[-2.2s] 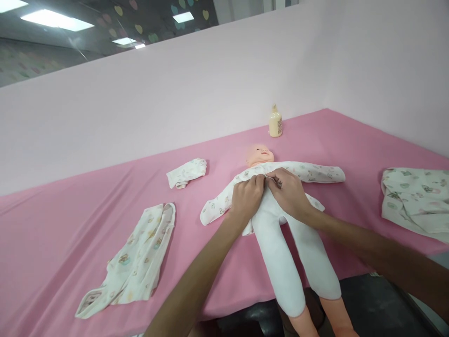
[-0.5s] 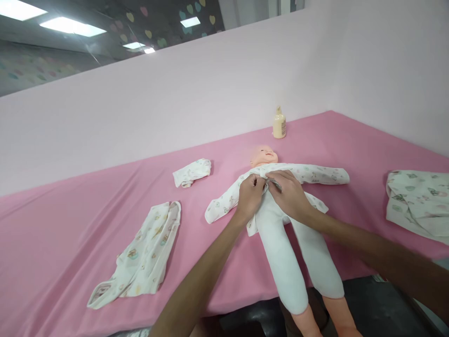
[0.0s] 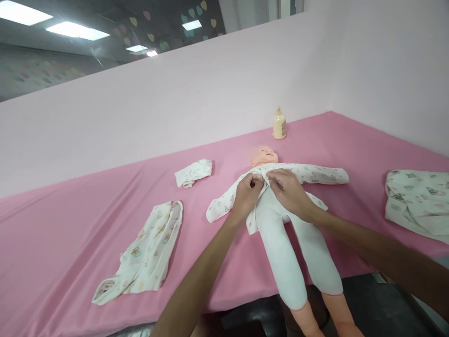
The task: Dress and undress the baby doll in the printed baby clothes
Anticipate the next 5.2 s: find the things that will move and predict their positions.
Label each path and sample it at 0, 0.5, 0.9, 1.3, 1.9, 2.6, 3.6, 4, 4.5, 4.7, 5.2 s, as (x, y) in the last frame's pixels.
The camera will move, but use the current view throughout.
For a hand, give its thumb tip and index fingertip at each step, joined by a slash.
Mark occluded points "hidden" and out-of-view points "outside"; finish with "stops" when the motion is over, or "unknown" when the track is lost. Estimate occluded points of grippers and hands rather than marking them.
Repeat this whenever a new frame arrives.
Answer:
left hand: (262, 181)/(264, 184) (247, 204)/(256, 198) (254, 201)/(255, 197) (243, 200)/(249, 189) (245, 203)/(251, 203) (250, 198)/(254, 196) (270, 197)/(270, 202) (267, 200)/(272, 202) (270, 201)/(274, 203) (272, 201)/(275, 204) (273, 196)/(274, 209)
right hand: (273, 182)/(265, 180) (291, 204)/(284, 206) (290, 203)/(282, 202) (290, 203)/(282, 202) (293, 200)/(285, 199) (294, 199)/(289, 206) (283, 197)/(278, 200) (280, 199)/(279, 201) (282, 203)/(278, 206) (282, 203)/(277, 205) (282, 204)/(273, 203)

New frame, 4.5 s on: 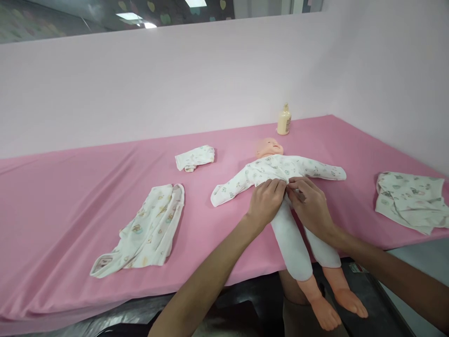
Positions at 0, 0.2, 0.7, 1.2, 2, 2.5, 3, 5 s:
printed baby shirt: (278, 170) (278, 171) (277, 170) (277, 170) (279, 174) (279, 173) (280, 174) (281, 181)
left hand: (278, 187)/(281, 190) (280, 187)/(282, 191) (282, 183)/(282, 194) (282, 183)/(281, 191) (268, 199)/(270, 197) (255, 198)/(267, 187) (266, 199)/(272, 194) (264, 179)/(266, 182)
right hand: (291, 189)/(286, 191) (291, 188)/(286, 191) (292, 189)/(282, 188) (291, 189)/(284, 183) (301, 205)/(297, 204) (300, 194)/(296, 199) (307, 194)/(303, 197) unknown

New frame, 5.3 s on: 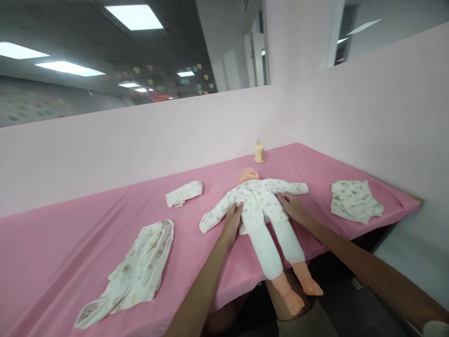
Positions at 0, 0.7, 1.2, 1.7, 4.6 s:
printed baby shirt: (257, 199) (257, 194) (252, 188) (253, 186) (273, 185)
printed baby pants: (354, 200) (354, 200) (354, 200) (356, 200) (258, 213)
left hand: (243, 201)/(243, 201) (244, 209)/(245, 213) (236, 190)/(234, 191) (234, 193)/(230, 194) (246, 169)/(249, 171)
right hand: (280, 196)/(278, 202) (279, 196)/(277, 202) (268, 182)/(270, 183) (325, 195)/(331, 189) (249, 219)/(257, 182)

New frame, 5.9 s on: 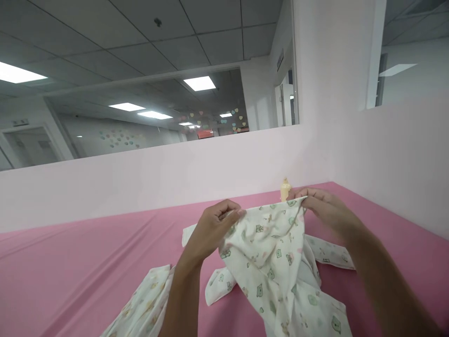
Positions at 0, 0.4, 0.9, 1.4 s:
printed baby pants: (277, 267) (284, 262) (275, 294) (288, 272)
left hand: (245, 211)/(240, 219) (226, 197)/(227, 218) (277, 219)/(260, 233) (280, 214)/(271, 215)
right hand: (297, 202)/(294, 205) (321, 188)/(325, 196) (268, 257)/(275, 256) (279, 198)/(288, 219)

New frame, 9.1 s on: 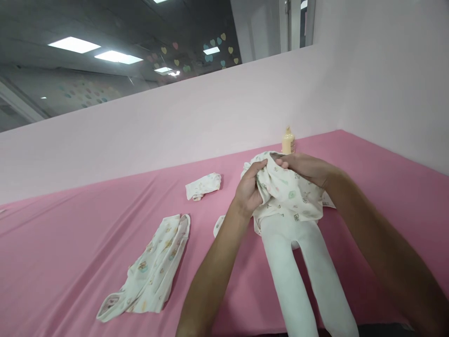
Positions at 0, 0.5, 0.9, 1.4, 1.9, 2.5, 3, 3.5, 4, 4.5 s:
baby doll: (290, 229) (290, 229) (290, 229) (290, 229) (287, 251) (285, 250) (283, 248) (281, 247) stops
printed baby pants: (284, 185) (261, 181) (228, 225) (234, 290) (231, 305) outside outside outside outside outside
left hand: (270, 162)/(278, 163) (240, 162)/(240, 153) (214, 229)/(217, 213) (235, 290)/(236, 268) (243, 313)/(245, 288) outside/(246, 314) outside/(246, 325) outside/(245, 321) outside/(253, 314) outside

